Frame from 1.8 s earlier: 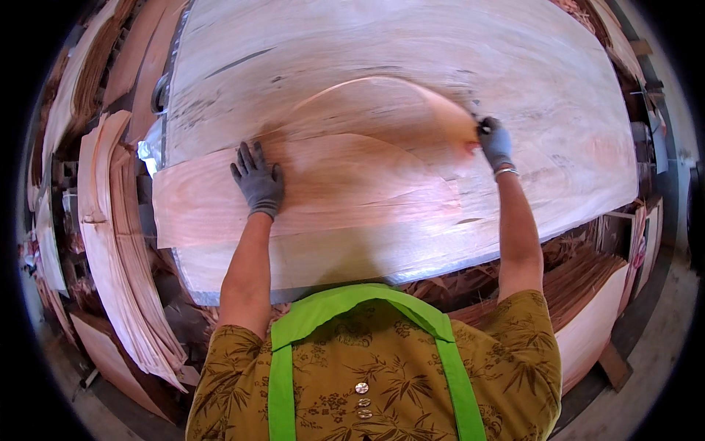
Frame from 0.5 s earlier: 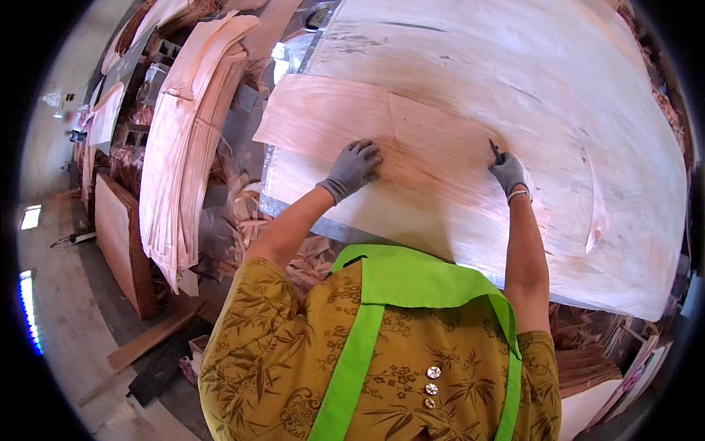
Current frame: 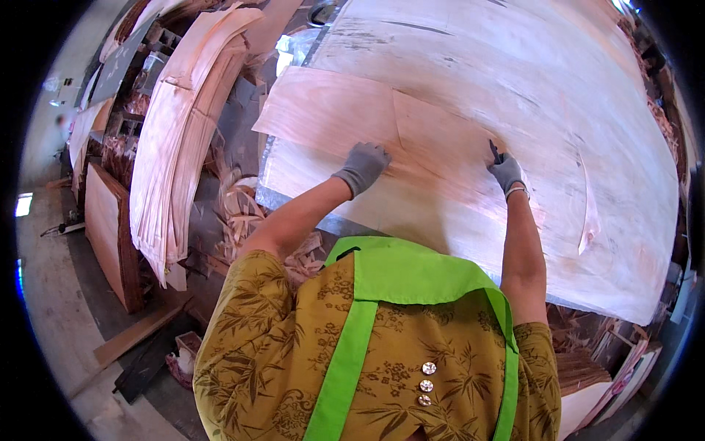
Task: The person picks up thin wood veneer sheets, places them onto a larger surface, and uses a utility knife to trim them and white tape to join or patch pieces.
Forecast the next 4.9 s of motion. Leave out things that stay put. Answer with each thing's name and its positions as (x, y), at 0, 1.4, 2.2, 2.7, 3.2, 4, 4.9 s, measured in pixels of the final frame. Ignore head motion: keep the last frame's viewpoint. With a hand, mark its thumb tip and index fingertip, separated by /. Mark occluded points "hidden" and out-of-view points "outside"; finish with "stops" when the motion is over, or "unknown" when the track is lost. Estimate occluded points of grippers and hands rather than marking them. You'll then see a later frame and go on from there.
black utility knife: (495, 150) (495, 149) (494, 159) hidden hidden (470, 125) (412, 125)
pink veneer sheet with long tail: (325, 114) (317, 108) (299, 132) (316, 163) stops
long white tape strip: hidden hidden outside hidden outside (439, 122) (408, 142)
left hand: (379, 162)/(381, 160) (333, 151)/(335, 143) (284, 164)/(290, 160) (346, 98)/(353, 88) outside (428, 77)/(436, 53) (388, 110)/(400, 103)

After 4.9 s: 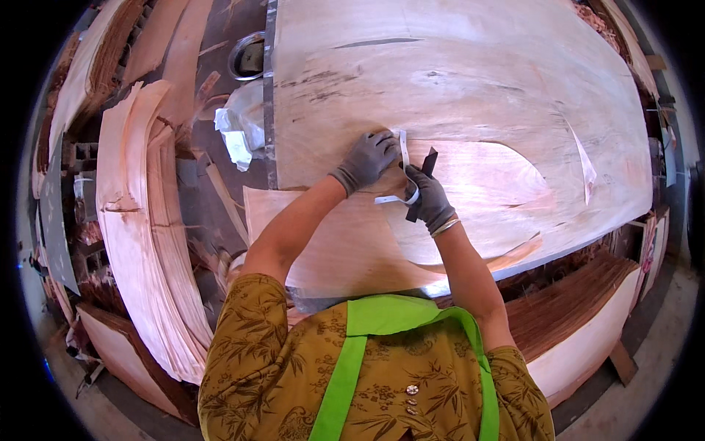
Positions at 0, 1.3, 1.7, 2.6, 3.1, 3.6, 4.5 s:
black utility knife: (426, 170) (498, 151) (485, 177) (551, 246) (572, 237) (561, 192) (554, 204)
leaf-shaped veneer patch: (474, 176) (482, 180) (497, 181) (475, 174) (484, 177) (472, 172) (464, 170)
long white tape strip: (407, 171) (477, 155) (496, 180) (533, 238) (555, 229) (543, 190) (537, 200)
left hand: (391, 159)/(401, 146) (447, 142)/(467, 136) (458, 149)/(471, 147) (516, 204)/(516, 197) (523, 203)/(518, 202) (525, 190)/(529, 183) (527, 189)/(538, 190)
right hand: (410, 167)/(402, 167) (481, 151)/(477, 157) (471, 171)/(467, 177) (541, 247)/(536, 249) (565, 234)/(560, 235) (553, 190)/(548, 190) (544, 204)/(545, 211)

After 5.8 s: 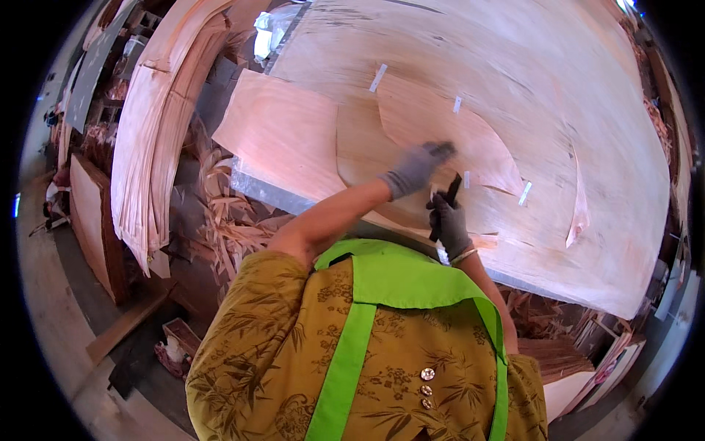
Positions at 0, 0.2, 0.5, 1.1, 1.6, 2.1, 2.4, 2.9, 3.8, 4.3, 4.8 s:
black utility knife: (453, 191) (419, 140) (391, 130) (568, 248) (571, 244) (585, 270) (593, 264) (591, 183) (563, 140) (593, 134) (621, 121)
tapered veneer offcut: (579, 209) (579, 209) (579, 209) (579, 215) (572, 208) (577, 230) (569, 251) (424, 211) hidden hidden hidden
long white tape strip: (433, 198) (407, 151) (401, 149) (391, 146) stops
left hand: (428, 165)/(448, 151) (374, 146)/(385, 119) (377, 162)/(387, 134) (375, 158)/(387, 133) (553, 224)/(572, 211) (574, 263)/(578, 256) (579, 258)/(576, 253) (419, 258)/(408, 253) (439, 275)/(438, 259) (435, 298)/(424, 294) (402, 152)/(399, 129)
right hand: (437, 193)/(433, 197) (406, 151)/(408, 153) (397, 139)/(407, 138) (558, 247)/(571, 242) (569, 242)/(571, 239) (579, 265)/(576, 263) (586, 259)/(582, 257) (581, 185)/(578, 187) (555, 151)/(560, 156) (584, 138)/(581, 140) (611, 115)/(601, 108)

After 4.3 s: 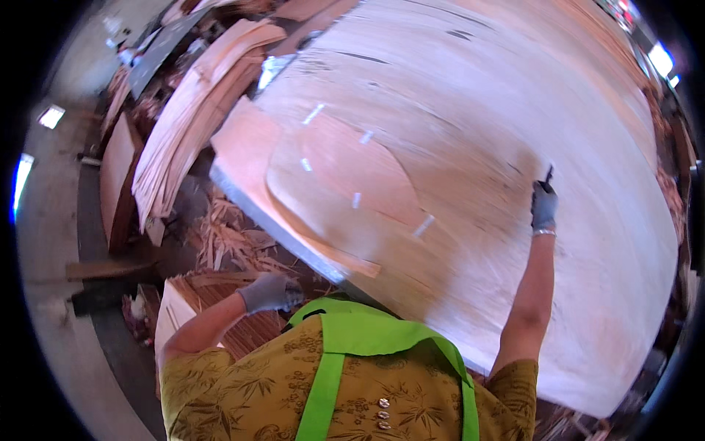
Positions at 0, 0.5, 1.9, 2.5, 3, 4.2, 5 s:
black utility knife: (549, 176) (529, 120) outside (488, 151) (522, 203) (447, 359) (451, 373)
pink veneer sheet with long tail: (245, 149) (245, 149) (245, 149) (245, 149) (245, 149) (236, 137) (431, 102)
short white tape strip: hidden outside outside (467, 144) hidden (502, 210) (502, 210)
left hand: (300, 295)/(296, 292) (281, 156)/(285, 142) outside (440, 96)/(446, 90) (490, 197)/(509, 192) (260, 170)/(262, 169) (481, 169)/(507, 146)
right hand: (536, 182)/(533, 185) (509, 115)/(503, 114) outside (472, 152)/(468, 151) (510, 201)/(514, 204) (440, 355)/(439, 355) (450, 374)/(447, 368)

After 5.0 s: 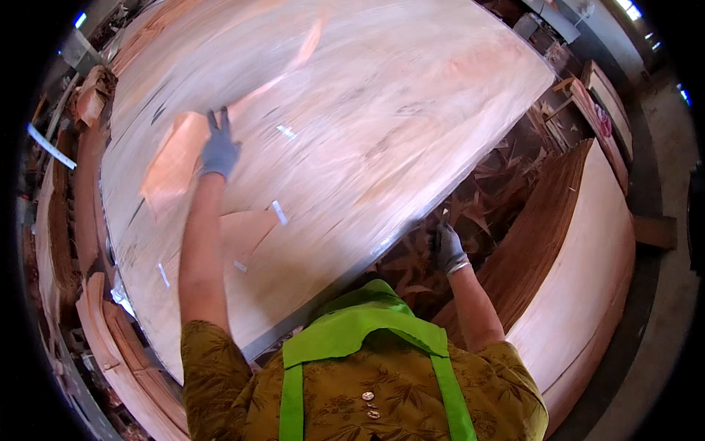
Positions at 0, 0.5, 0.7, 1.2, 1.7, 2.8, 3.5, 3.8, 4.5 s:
black utility knife: (443, 220) (449, 195) hidden hidden hidden (348, 203) (273, 158) (248, 207) (258, 247)
pink veneer sheet with long tail: (178, 158) (211, 153) (211, 153) (211, 153) (211, 153) (248, 240) (180, 224) (168, 247) (186, 295)
large pale veneer sheet: (308, 143) (316, 145) (316, 137) (325, 123) (312, 169) (293, 171) stops
left hand: (244, 136)/(232, 107) (313, 289)/(309, 272) (295, 295)/(291, 281) (287, 309)/(286, 294) (341, 357)/(339, 344) (244, 284)/(249, 280) (127, 254)/(134, 255) (144, 304)/(150, 307) (170, 337)/(170, 341)
right hand: (443, 222)/(436, 224) (445, 202)/(441, 199) (473, 159)/(464, 163) (490, 142)/(485, 141) (519, 213)/(509, 214) (353, 215)/(345, 202) (275, 172)/(268, 162) (254, 218)/(258, 212) (262, 254)/(265, 246)

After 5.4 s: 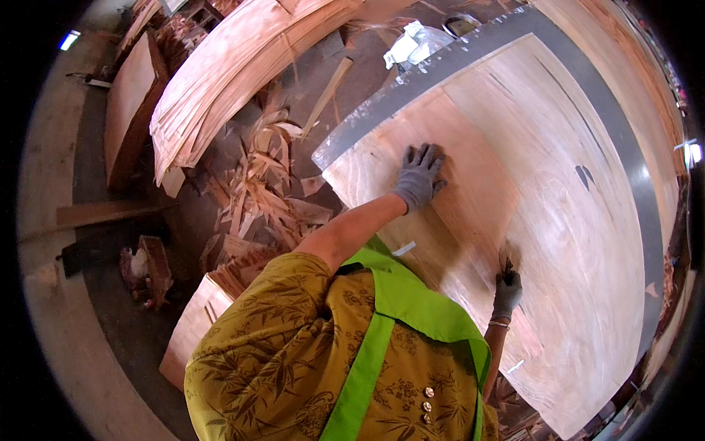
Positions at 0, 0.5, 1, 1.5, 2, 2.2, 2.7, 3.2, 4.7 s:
black utility knife: (508, 266) (509, 265) (507, 272) (484, 226) (442, 100) (440, 94) (473, 141) (515, 192) (441, 186)
pink veneer sheet with long tail: (452, 176) (453, 169) (454, 169) (453, 176) (445, 157) (432, 156) (454, 167) (458, 172) (443, 163)
left hand: (443, 182)/(440, 155) (438, 179)/(437, 153) (435, 178)/(439, 153) (443, 165)/(450, 153) (431, 110)/(436, 100) (425, 109)/(434, 97) (460, 148)/(467, 122) (466, 151)/(476, 135) (390, 84)/(396, 79)
right hand: (500, 274)/(505, 275) (502, 272)/(508, 272) (500, 275)/(505, 277) (481, 233)/(484, 221) (448, 109)/(450, 112) (444, 102)/(445, 105) (479, 155)/(482, 155) (520, 200)/(524, 204) (442, 195)/(446, 197)

